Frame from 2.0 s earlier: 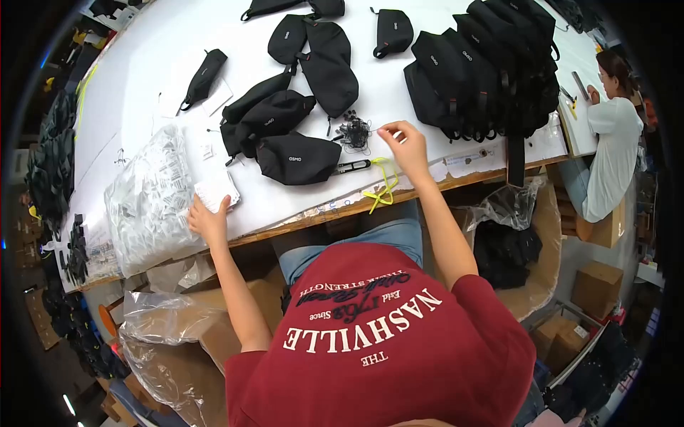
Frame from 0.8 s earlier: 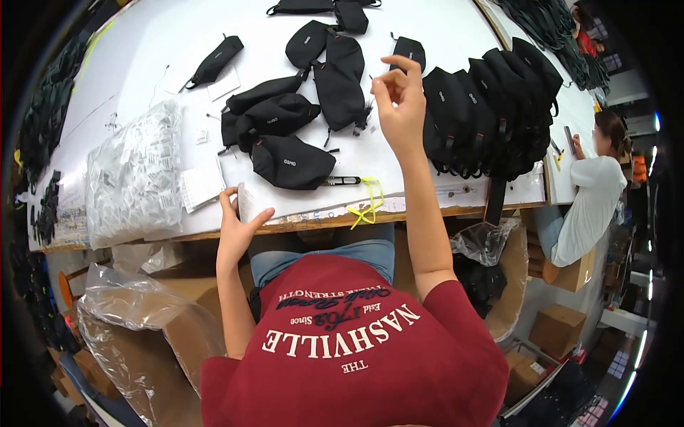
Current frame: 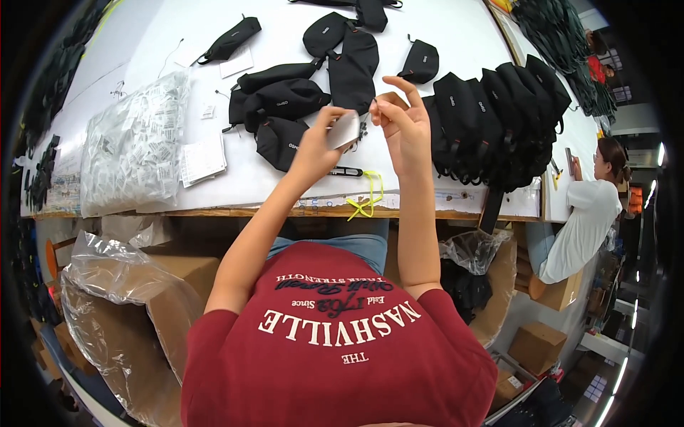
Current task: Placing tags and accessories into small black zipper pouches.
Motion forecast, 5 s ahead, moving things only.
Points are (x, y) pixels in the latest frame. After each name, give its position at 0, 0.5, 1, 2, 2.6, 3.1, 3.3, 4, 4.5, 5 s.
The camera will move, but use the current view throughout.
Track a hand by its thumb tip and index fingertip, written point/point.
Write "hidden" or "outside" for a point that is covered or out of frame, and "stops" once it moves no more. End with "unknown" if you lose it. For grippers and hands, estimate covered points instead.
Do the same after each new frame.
black zipper pouch: (279, 143) (279, 143) (279, 143) (279, 143) (279, 143) (279, 143) (279, 143) (279, 143) (297, 147) (299, 152)
black and white hang tag: (343, 130) (347, 138) (351, 141) (351, 139) (345, 151) (346, 161) (339, 188) (330, 223) (322, 204) (332, 178)
black tag string: (371, 110) (396, 132) (397, 138) (381, 130) (369, 140) (365, 151) (353, 168) (330, 200) (332, 202) (341, 169)
bundle of black tag strings: (361, 130) (353, 147) stops
left hand: (354, 140)/(347, 114) (344, 148)/(350, 126) (361, 150)/(357, 132) (365, 143)/(357, 139) (355, 154)/(348, 149) (357, 162)/(349, 157) (345, 170)/(339, 177) (326, 199)/(326, 203) (275, 124)/(257, 119) (302, 156)/(301, 145)
right hand: (381, 104)/(383, 80) (441, 126)/(449, 112) (431, 120)/(438, 107) (385, 132)/(396, 115) (368, 147)/(377, 134) (367, 155)/(370, 150) (359, 174)/(360, 171) (332, 198)/(331, 202) (336, 200)/(334, 201) (340, 176)/(338, 173)

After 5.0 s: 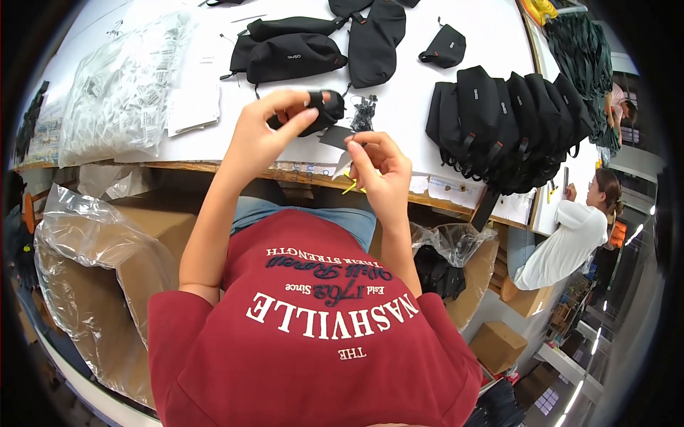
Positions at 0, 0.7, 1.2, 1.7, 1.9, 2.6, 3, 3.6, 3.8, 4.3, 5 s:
black zipper pouch: (315, 112) (321, 118) (320, 126) (306, 126) (304, 127) (298, 130) (310, 149) (332, 166) (326, 159) (322, 162) (343, 204)
black and white hang tag: (340, 147) (329, 164) (321, 178) (317, 184) (316, 185) (309, 193) (330, 187) (359, 196) (371, 185) (373, 178) (402, 177)
black tag string: (352, 140) (346, 150) (341, 159) (349, 156) (347, 157) (339, 159) (340, 166) (371, 201) (381, 195) (380, 199) (413, 191)
left hand: (312, 117)/(313, 105) (309, 147)/(308, 141) (314, 150)/(315, 144) (333, 158)/(332, 153) (331, 162)/(331, 154) (326, 162)/(323, 161) (330, 157)/(329, 152) (309, 164)/(341, 150) (298, 159)/(312, 145) (286, 158)/(298, 145) (307, 206)/(302, 193)
right hand: (350, 147)/(348, 143) (322, 160)/(324, 151) (358, 166)/(361, 158) (359, 155)/(355, 158) (358, 154)/(353, 156) (347, 160)/(347, 158) (351, 160)/(355, 162) (390, 192)/(384, 192) (406, 188)/(400, 193) (399, 187)/(394, 193) (433, 184)/(425, 188)

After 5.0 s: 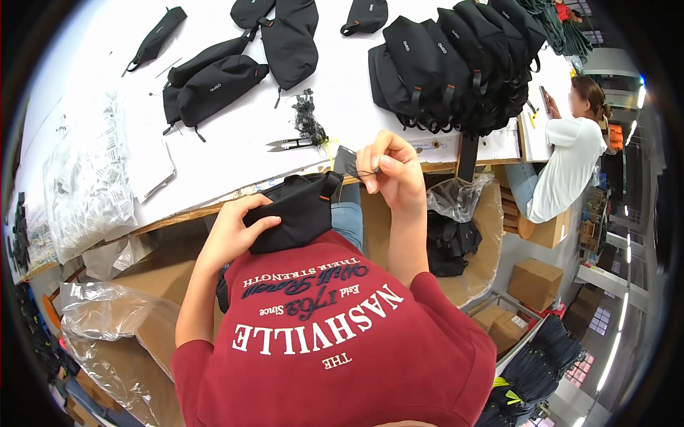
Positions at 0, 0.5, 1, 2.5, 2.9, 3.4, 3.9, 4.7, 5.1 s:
black zipper pouch: (294, 212) (290, 208) (285, 227) hidden hidden hidden hidden (293, 206) (293, 206)
black and white hang tag: (347, 163) (341, 160) hidden (339, 159) (364, 170) (341, 159) (348, 163) (333, 161) (329, 162)
handful of white desiccant packets: hidden hidden hidden hidden hidden (83, 169) (52, 197) (209, 132) (212, 134)
left hand: (276, 221)/(269, 210) (271, 215)/(263, 207) (269, 262)/(268, 246) (82, 160)/(82, 157) (90, 150)/(84, 141) (86, 158)/(85, 168) (50, 187)/(56, 189) (197, 115)/(202, 117) (196, 127)/(184, 124)
right hand: (380, 159)/(377, 164) (377, 161)/(375, 166) (309, 214)/(300, 210) (350, 152)/(343, 162) (369, 162)/(358, 167) (349, 156)/(338, 162) (353, 156)/(343, 163) (335, 155)/(329, 166) (333, 152)/(330, 168)

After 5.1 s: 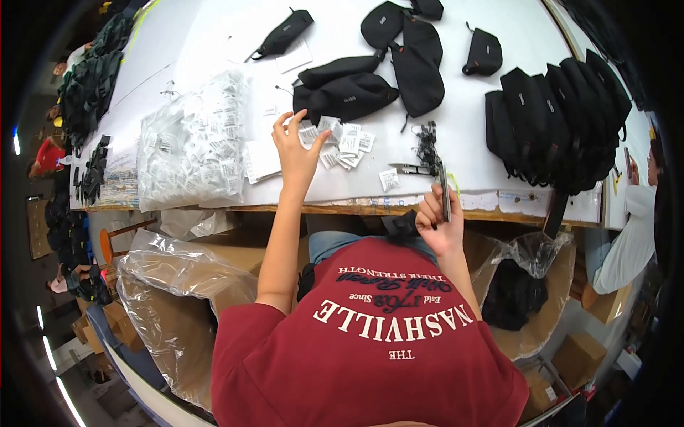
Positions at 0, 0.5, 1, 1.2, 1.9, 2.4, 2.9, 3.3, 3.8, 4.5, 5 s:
black zipper pouch: (402, 225) (389, 222) (401, 224) (404, 212) (411, 215) (417, 228) (396, 225) (391, 211) (396, 192) (359, 179) (360, 185)
black and white hang tag: (444, 192) (433, 179) (478, 169) (526, 175) (499, 183) hidden hidden hidden hidden hidden hidden
black tag string: hidden hidden (440, 208) (471, 190) hidden hidden hidden hidden hidden hidden hidden
white desiccant packet: hidden hidden hidden hidden hidden hidden (339, 134) (347, 129) (392, 185) (371, 183) hidden
left hand: (326, 128)/(314, 122) (386, 227)/(379, 210) (397, 239)/(401, 226) (389, 230)/(387, 222) (383, 229)/(382, 217) (404, 231)/(407, 222) (353, 146)/(353, 137) (351, 132)/(351, 123) (380, 181)/(380, 169) (345, 196)/(376, 176) (372, 210)/(372, 181)
right hand: (448, 184)/(444, 198) (435, 171)/(427, 182) (473, 166)/(470, 164) (527, 173)/(524, 167) (509, 184)/(497, 178) (421, 214)/(432, 223) (412, 240)/(428, 240) (410, 232)/(420, 229) (408, 215)/(412, 205) (399, 211)/(408, 196) (405, 222)/(413, 211)

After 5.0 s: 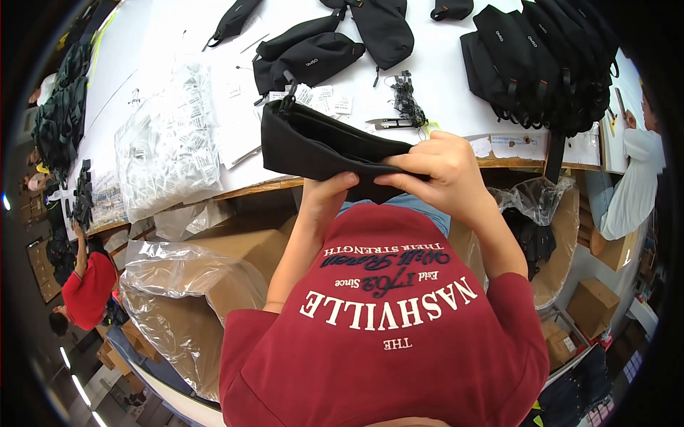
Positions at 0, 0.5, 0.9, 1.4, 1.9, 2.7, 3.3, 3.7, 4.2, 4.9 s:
black zipper pouch: (329, 151) (330, 137) (327, 123) (369, 145) (375, 171) (368, 181) (338, 133) (349, 139) (332, 145) (330, 132)
left hand: (350, 175)/(346, 145) (346, 146)/(342, 127) (301, 116)/(313, 104) (369, 146)/(368, 121) (374, 157)/(382, 140) (371, 131)/(382, 128) (320, 85)/(337, 88) (334, 84)/(351, 87) (329, 138)/(336, 130) (326, 129)/(339, 121)
right hand: (387, 182)/(394, 169) (379, 166)/(390, 153) (421, 133)/(412, 158) (406, 110)/(396, 89) (407, 123)/(414, 116) (393, 127)/(398, 120) (371, 196)/(378, 191) (373, 182)/(375, 174) (381, 195)/(382, 190) (370, 191)/(376, 185)

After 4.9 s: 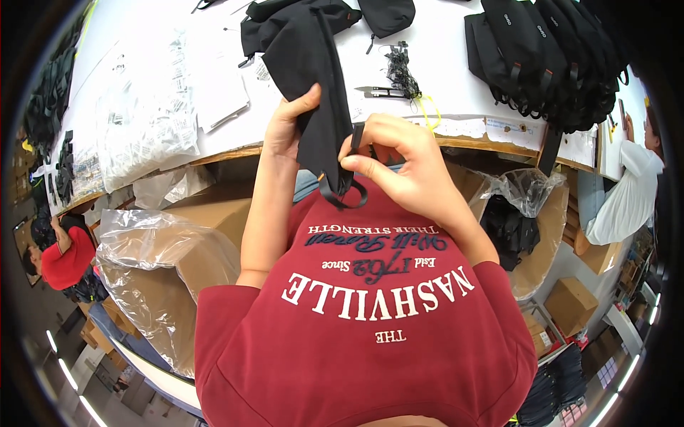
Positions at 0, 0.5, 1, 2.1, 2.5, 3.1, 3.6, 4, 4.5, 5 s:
black zipper pouch: (315, 94) (312, 90) (312, 90) (395, 137) (569, 10) (554, 24) stops
bundle of black tag strings: (401, 69) (401, 69) (401, 69) (401, 69) (401, 69) (401, 69) (401, 69) (403, 56) (408, 55) (402, 42)
black and white hang tag: hidden hidden hidden (220, 91) (220, 91) (220, 91) (222, 88) (212, 88) (247, 90) (242, 87)
black tag string: hidden hidden hidden hidden hidden hidden hidden (427, 38) (434, 22) (427, 37)
left hand: (312, 90)/(326, 83) (298, 77)/(320, 80) (298, 73)/(313, 67) (299, 120)/(314, 114) (262, 93)/(261, 85) (245, 100)/(218, 89) (246, 102)/(206, 95) (229, 108)/(197, 91) (239, 99)/(213, 90) (259, 96)/(243, 88)
right hand: (354, 157)/(361, 150) (349, 156)/(355, 151) (361, 144)/(364, 129) (421, 149)/(411, 123) (554, 37)/(566, 24) (550, 48)/(566, 43) (387, 71)/(390, 70) (438, 26)/(444, 29) (447, 2)/(454, 5) (445, 17)/(439, 21)

